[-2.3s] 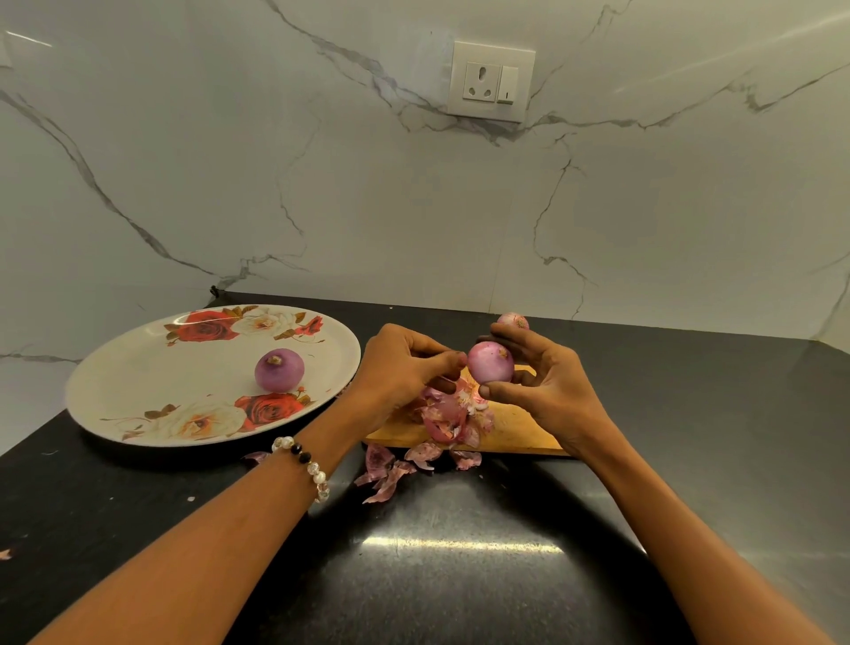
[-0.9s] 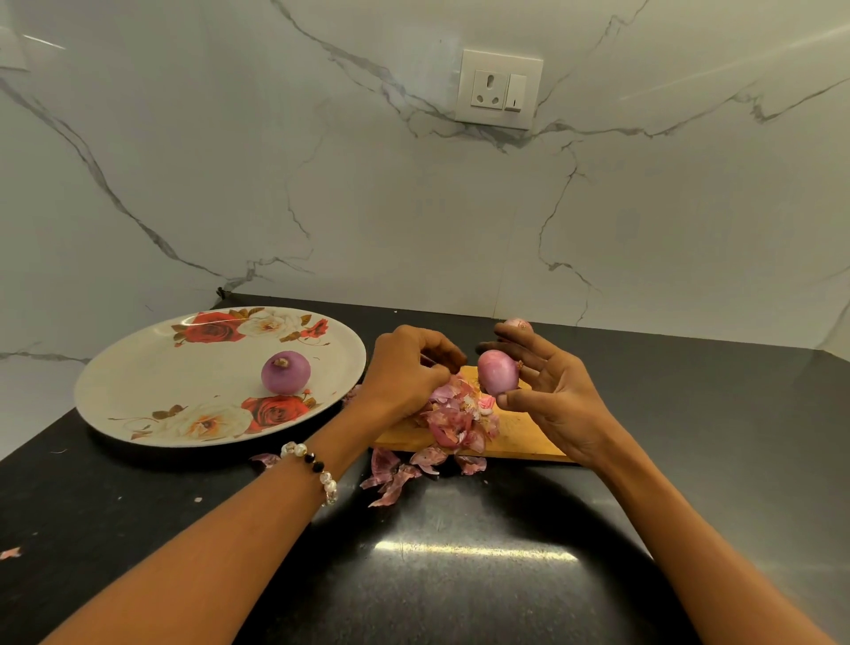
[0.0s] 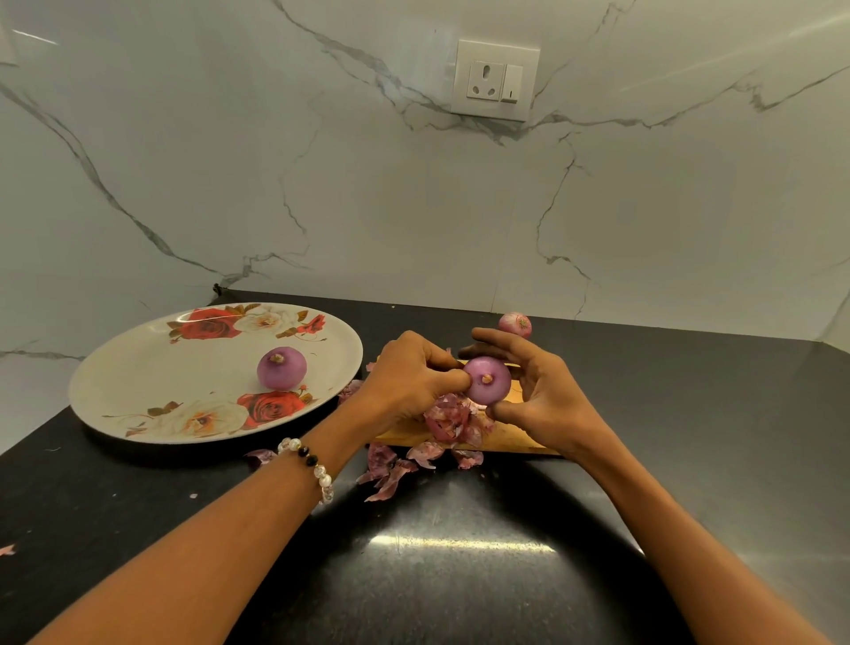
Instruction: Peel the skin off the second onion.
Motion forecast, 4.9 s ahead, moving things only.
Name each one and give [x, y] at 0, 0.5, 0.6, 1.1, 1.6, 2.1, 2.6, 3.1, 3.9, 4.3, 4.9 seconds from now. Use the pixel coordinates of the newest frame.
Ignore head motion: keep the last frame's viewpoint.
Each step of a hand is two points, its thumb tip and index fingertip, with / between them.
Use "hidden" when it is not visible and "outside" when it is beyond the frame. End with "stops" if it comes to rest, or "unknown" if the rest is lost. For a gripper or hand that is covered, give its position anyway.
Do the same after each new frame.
small purple onion: [486, 380] [491, 375] [487, 378] [493, 370] [493, 363] [502, 352] [492, 366] stops
left hand: [465, 379]/[468, 382] [479, 367]/[470, 361] [471, 368]/[466, 364] [473, 357]/[468, 348] [460, 352]/[461, 362] [451, 356]/[455, 342] [476, 356]/[480, 340] [465, 355]/[475, 349] [466, 355]/[477, 351] [454, 357]/[466, 355] [481, 362]/[471, 367]
right hand: [486, 408]/[478, 335] [488, 406]/[486, 333] [487, 408]/[483, 333] [492, 404]/[492, 326] [488, 402]/[495, 323] [496, 393]/[504, 319] [488, 402]/[493, 326] [489, 404]/[494, 327] [480, 410]/[486, 332] [482, 400]/[489, 330] [487, 406]/[495, 325]

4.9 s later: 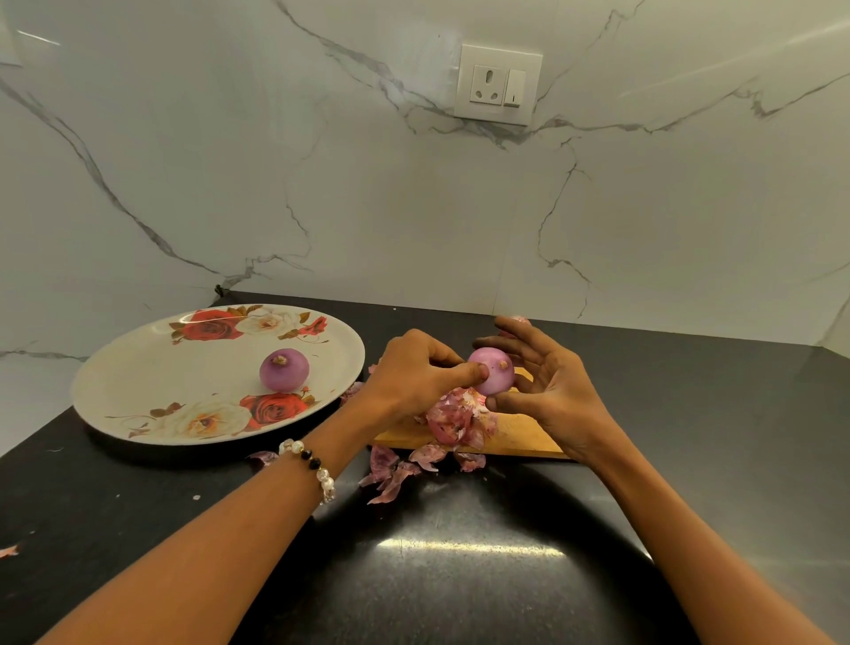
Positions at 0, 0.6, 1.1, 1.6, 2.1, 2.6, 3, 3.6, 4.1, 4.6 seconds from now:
small purple onion: [491, 371] [492, 369] [488, 371] [493, 366] [487, 378] [491, 371] [509, 352] [498, 365] [492, 368] [487, 381]
left hand: [484, 366]/[473, 371] [468, 362]/[474, 374] [459, 364]/[468, 377] [461, 360]/[467, 355] [477, 360]/[480, 350] [461, 352]/[473, 353] [442, 328]/[453, 332] [483, 363]/[481, 357] [470, 348]/[474, 332] [480, 367]/[484, 354]
right hand: [489, 409]/[497, 328] [491, 408]/[500, 330] [489, 411]/[498, 330] [489, 408]/[494, 330] [487, 406]/[482, 336] [496, 399]/[485, 335] [519, 374]/[497, 324] [492, 397]/[498, 327] [486, 405]/[500, 323] [478, 412]/[488, 330]

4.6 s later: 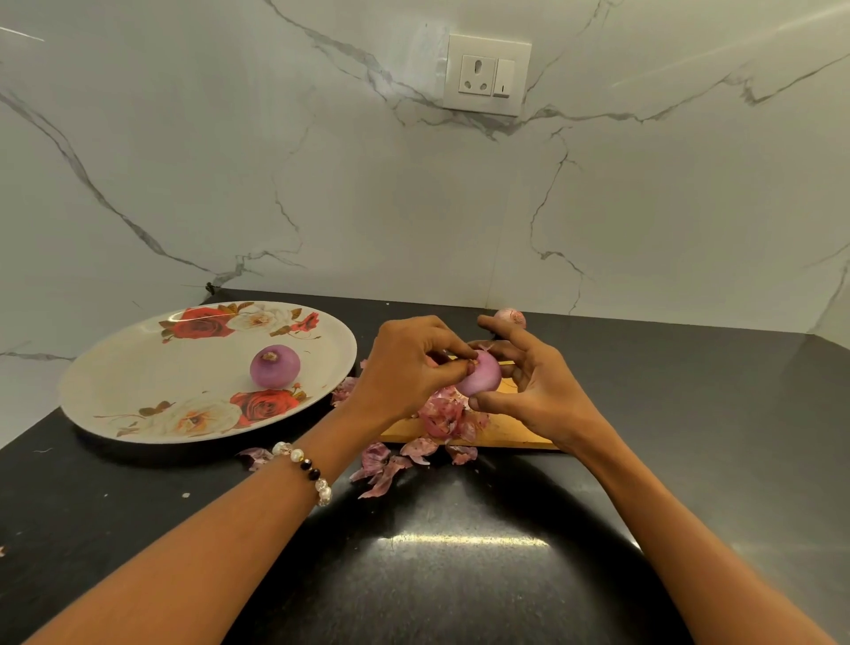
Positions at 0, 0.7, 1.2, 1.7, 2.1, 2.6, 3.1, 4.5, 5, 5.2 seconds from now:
small purple onion: [478, 374] [476, 367] [474, 371] [479, 368] [474, 365] [474, 356] [484, 348] [493, 342] [487, 352] [482, 358]
left hand: [471, 360]/[475, 346] [461, 347]/[466, 338] [460, 361]/[465, 346] [465, 356]/[461, 332] [456, 347]/[455, 342] [448, 342]/[448, 342] [441, 338]/[452, 342] [442, 336]/[444, 331] [459, 337]/[447, 339] [450, 334]/[457, 313]
right hand: [470, 405]/[479, 322] [467, 390]/[472, 339] [462, 396]/[467, 339] [469, 390]/[471, 338] [464, 386]/[473, 332] [458, 382]/[471, 327] [474, 373]/[487, 322] [494, 369]/[496, 319] [483, 381]/[487, 326] [478, 388]/[479, 332]

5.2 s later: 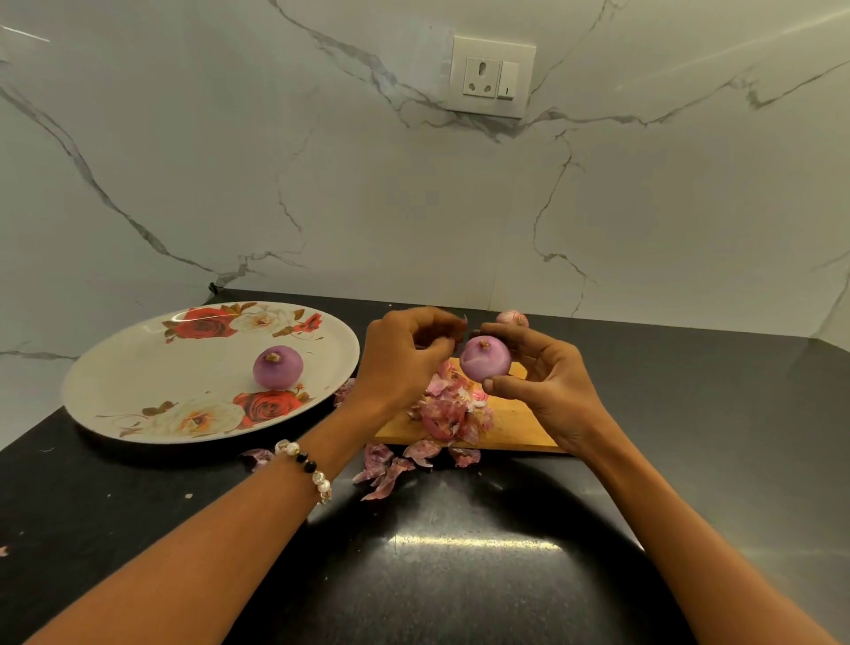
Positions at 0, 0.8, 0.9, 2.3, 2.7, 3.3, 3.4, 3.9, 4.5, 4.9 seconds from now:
small purple onion: [485, 360] [476, 376] [477, 376] [499, 347] [480, 363] [493, 350] [492, 351] [488, 363] stops
left hand: [453, 336]/[460, 315] [464, 362]/[463, 353] [463, 360]/[458, 352] [444, 331]/[455, 336] [457, 352]/[458, 345] [444, 360]/[454, 341] [449, 351]/[454, 345] [469, 354]/[467, 336] [476, 352]/[477, 332] [469, 349]/[471, 336]
right hand: [481, 390]/[483, 334] [471, 404]/[467, 348] [471, 403]/[468, 347] [494, 375]/[504, 319] [474, 393]/[476, 336] [492, 379]/[498, 323] [492, 381]/[498, 323] [489, 395]/[481, 336] [510, 375]/[483, 341] [502, 380]/[477, 343]

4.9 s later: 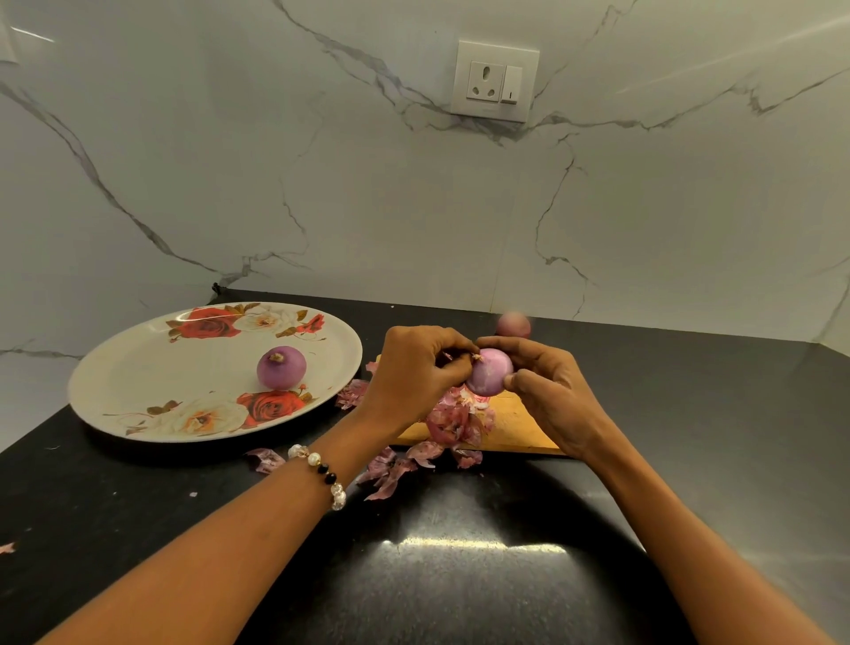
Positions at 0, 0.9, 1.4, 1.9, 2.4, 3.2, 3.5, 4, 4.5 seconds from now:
small purple onion: [489, 371] [485, 362] [497, 350] [516, 340] [494, 354] [482, 361] [490, 353] [507, 346] [501, 350]
left hand: [472, 351]/[474, 338] [455, 337]/[453, 337] [451, 343]/[464, 346] [450, 356]/[457, 339] [478, 355]/[477, 352] [466, 362]/[466, 356] [456, 359]/[465, 354] [458, 358]/[477, 347] [481, 337]/[478, 353]
right hand: [504, 381]/[480, 345] [488, 382]/[485, 335] [501, 366]/[503, 323] [526, 359]/[523, 318] [502, 374]/[499, 327] [486, 385]/[485, 333] [503, 368]/[491, 330] [524, 352]/[500, 326] [509, 357]/[498, 331]

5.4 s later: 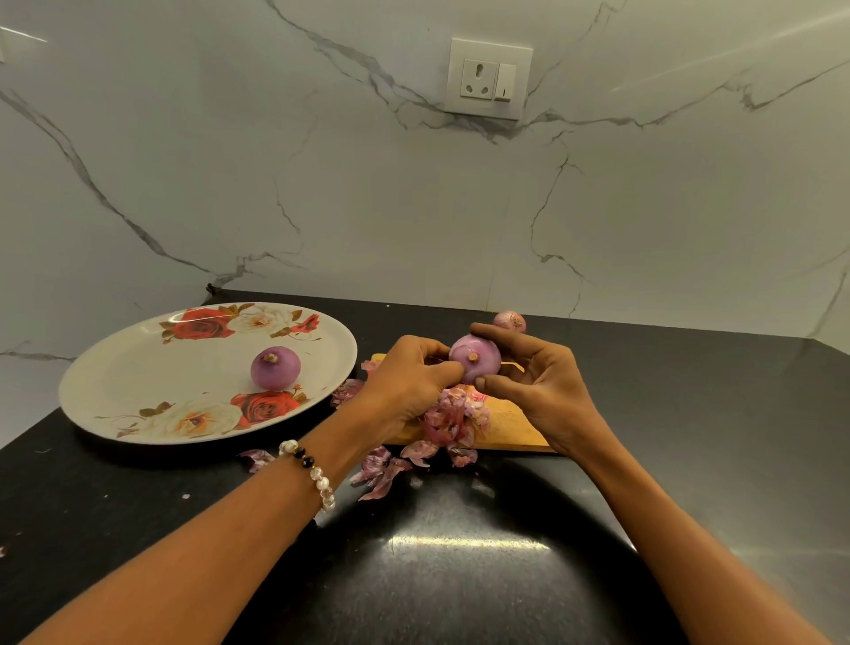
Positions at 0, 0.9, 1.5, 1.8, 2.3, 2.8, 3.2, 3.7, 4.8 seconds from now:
small purple onion: [474, 359] [482, 354] [482, 359] [484, 350] [502, 343] [488, 364] [481, 372] [484, 364] [483, 360]
left hand: [461, 367]/[464, 359] [469, 353]/[469, 347] [460, 359]/[465, 352] [455, 354]/[466, 349] [462, 353]/[478, 350] [469, 354]/[467, 330] [458, 359]/[466, 337] [459, 351]/[462, 332] [461, 359]/[462, 347]
right hand: [477, 383]/[477, 328] [494, 365]/[485, 326] [491, 371]/[481, 328] [495, 362]/[482, 326] [518, 345]/[498, 332] [499, 372]/[482, 342] [488, 382]/[473, 344] [484, 376]/[478, 335] [497, 360]/[478, 335]

